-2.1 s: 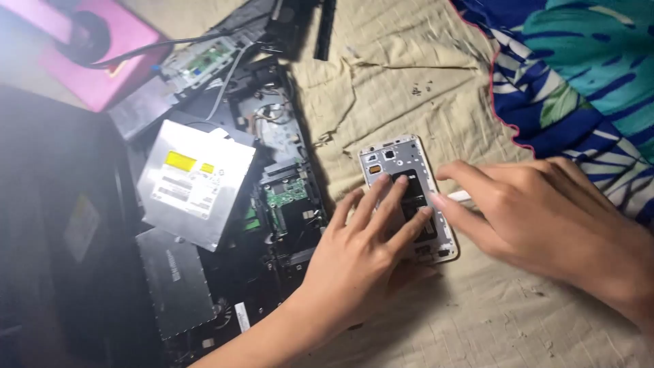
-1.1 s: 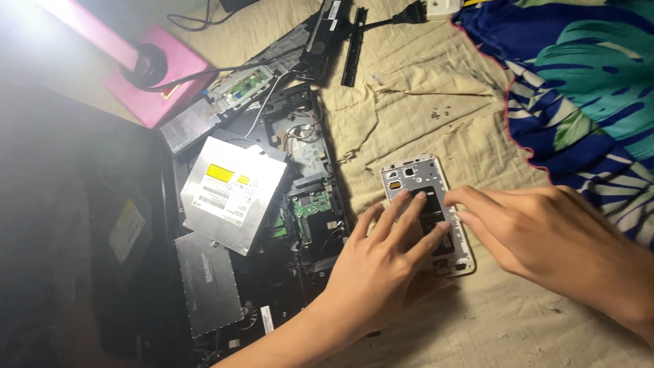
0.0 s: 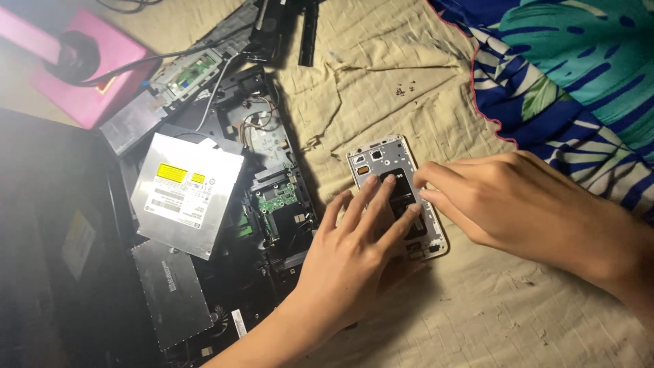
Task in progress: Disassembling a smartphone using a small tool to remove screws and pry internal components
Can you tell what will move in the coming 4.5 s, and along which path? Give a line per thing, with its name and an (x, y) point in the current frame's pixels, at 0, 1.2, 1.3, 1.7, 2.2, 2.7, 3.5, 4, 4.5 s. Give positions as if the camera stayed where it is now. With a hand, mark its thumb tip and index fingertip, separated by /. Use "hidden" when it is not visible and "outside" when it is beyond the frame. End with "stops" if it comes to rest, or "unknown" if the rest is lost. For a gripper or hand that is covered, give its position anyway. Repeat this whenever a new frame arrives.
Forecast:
white precision screwdriver: (428, 188) (439, 190) (438, 190) (442, 187) (435, 190) (456, 71) (460, 97) (461, 193) (451, 203)
left hand: (383, 254)/(419, 204) (391, 247)/(417, 204) (386, 247)/(416, 204) (385, 244)/(415, 202) (383, 240)/(417, 202) (421, 260)/(413, 203) (416, 250)/(410, 203) (399, 230)/(386, 213) (395, 227)/(384, 226)
right hand: (432, 194)/(445, 194) (440, 191)/(423, 183) (434, 189)/(431, 182) (429, 195)/(439, 186) (438, 193)/(428, 189) (443, 68)/(441, 66) (448, 99)/(449, 98) (435, 207)/(443, 204) (427, 216)/(437, 214)

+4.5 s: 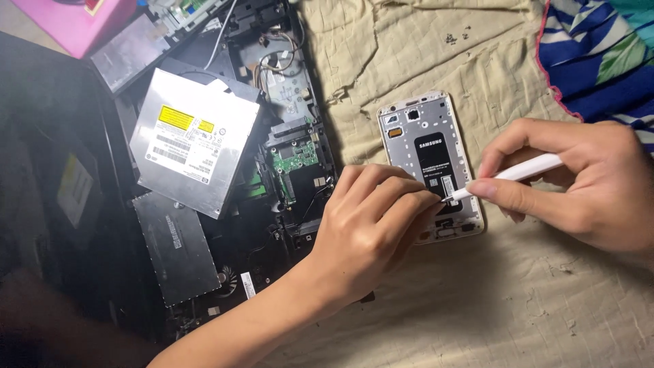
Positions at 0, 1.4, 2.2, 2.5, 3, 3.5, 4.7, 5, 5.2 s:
white precision screwdriver: (508, 177) (518, 183) (513, 184) (516, 184) (490, 129) (485, 136) (521, 136) stops
left hand: (442, 200)/(428, 198) (441, 209)/(433, 199) (439, 202)/(432, 196) (447, 209)/(441, 194) (459, 251)/(460, 170) (453, 239)/(459, 170) (442, 220)/(450, 172) stops
right hand: (475, 190)/(488, 189) (490, 207)/(488, 191) (483, 203)/(484, 196) (479, 203)/(484, 196) (478, 140)/(483, 126) (475, 139)/(487, 140) (497, 123)/(495, 141) stops

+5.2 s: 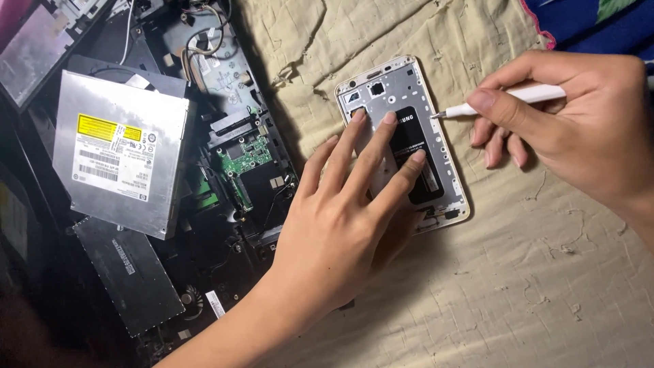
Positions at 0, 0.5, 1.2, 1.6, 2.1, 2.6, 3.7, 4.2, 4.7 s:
white precision screwdriver: (502, 102) (503, 102) (503, 103) (504, 105) (497, 115) (455, 110) (444, 107) (464, 103) (466, 105)
right hand: (469, 93)/(472, 105) (469, 91)/(472, 106) (468, 93)/(471, 107) (470, 92)/(473, 107) (465, 95)/(488, 116) (464, 120)/(450, 95) (425, 115)/(432, 101) (447, 116)/(450, 102) (460, 115)/(466, 108)

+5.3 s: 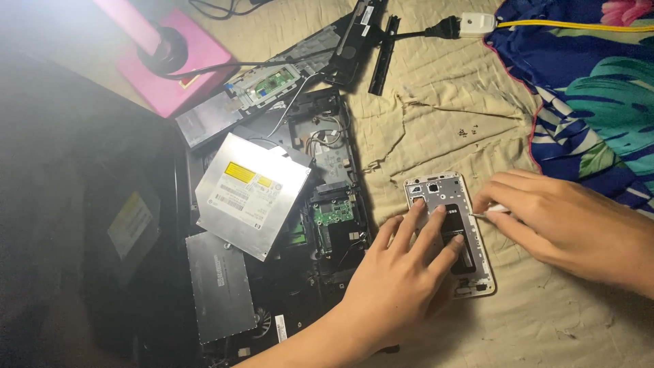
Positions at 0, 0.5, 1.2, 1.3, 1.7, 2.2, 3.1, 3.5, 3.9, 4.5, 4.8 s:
white precision screwdriver: (496, 210) (493, 201) (489, 205) (489, 207) (490, 204) (486, 198) (492, 202) (506, 180) (522, 122) (523, 134) (505, 130)
left hand: (458, 277)/(459, 238) (456, 278)/(461, 237) (458, 279)/(462, 235) (456, 280)/(460, 236) (455, 277)/(460, 236) (455, 280)/(460, 237) (456, 279)/(460, 236) (452, 278)/(460, 236) (441, 283)/(457, 237) (446, 260)/(445, 239) (444, 251)/(447, 237)
right hand: (484, 216)/(484, 220) (469, 205)/(481, 197) (476, 213)/(481, 199) (487, 214)/(483, 203) (482, 204)/(485, 204) (480, 197)/(473, 206) (478, 206)/(476, 214) (491, 202)/(475, 195) (504, 119)/(507, 119) (506, 132)/(511, 129) (486, 125)/(494, 127)

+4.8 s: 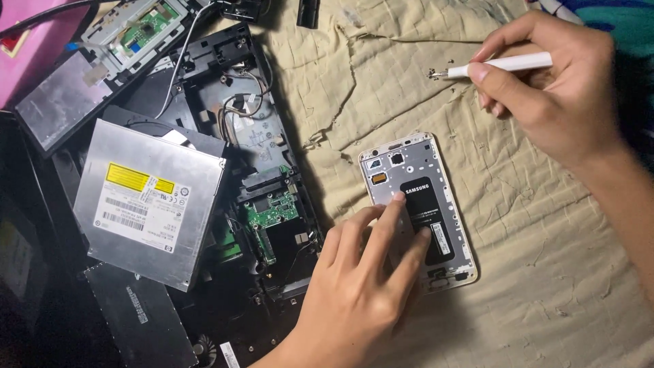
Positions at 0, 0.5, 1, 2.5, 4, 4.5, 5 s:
white precision screwdriver: (495, 66) (494, 61) (494, 59) (487, 222) (491, 240) (494, 246) (472, 248)
left hand: (419, 249)/(423, 231) (419, 252)/(424, 228) (420, 256)/(425, 225) (424, 263)/(411, 261) (439, 280)/(417, 277) (447, 301)/(425, 295) (437, 322)/(416, 312)
right hand: (469, 61)/(480, 64) (469, 55)/(481, 57) (470, 56)/(485, 38) (465, 240)/(463, 219) (467, 257)/(461, 254) (474, 253)/(461, 259) (460, 245)/(440, 258)

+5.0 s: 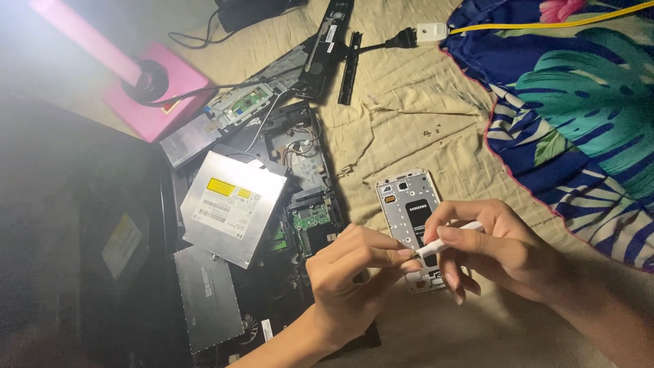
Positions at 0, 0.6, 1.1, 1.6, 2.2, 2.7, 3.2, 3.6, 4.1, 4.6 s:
white precision screwdriver: (450, 238) (442, 234) (441, 237) (521, 167) (447, 176) (451, 169) (456, 172) (452, 173) (455, 173) (457, 169)
left hand: (419, 265)/(406, 261) (415, 261)/(402, 262) (413, 259)/(401, 255) (414, 248)/(408, 227) (440, 273)/(429, 221) (435, 271)/(429, 222) (436, 273)/(431, 225) (435, 271)/(432, 225) (434, 271)/(431, 225) (429, 270)/(432, 225)
right hand: (440, 233)/(430, 249) (432, 231)/(426, 243) (432, 232)/(423, 245) (470, 173)/(484, 179) (433, 186)/(441, 182) (438, 181)/(444, 179) (440, 186)/(447, 184) (437, 185)/(442, 181) (440, 184)/(448, 181) (431, 183)/(449, 175)

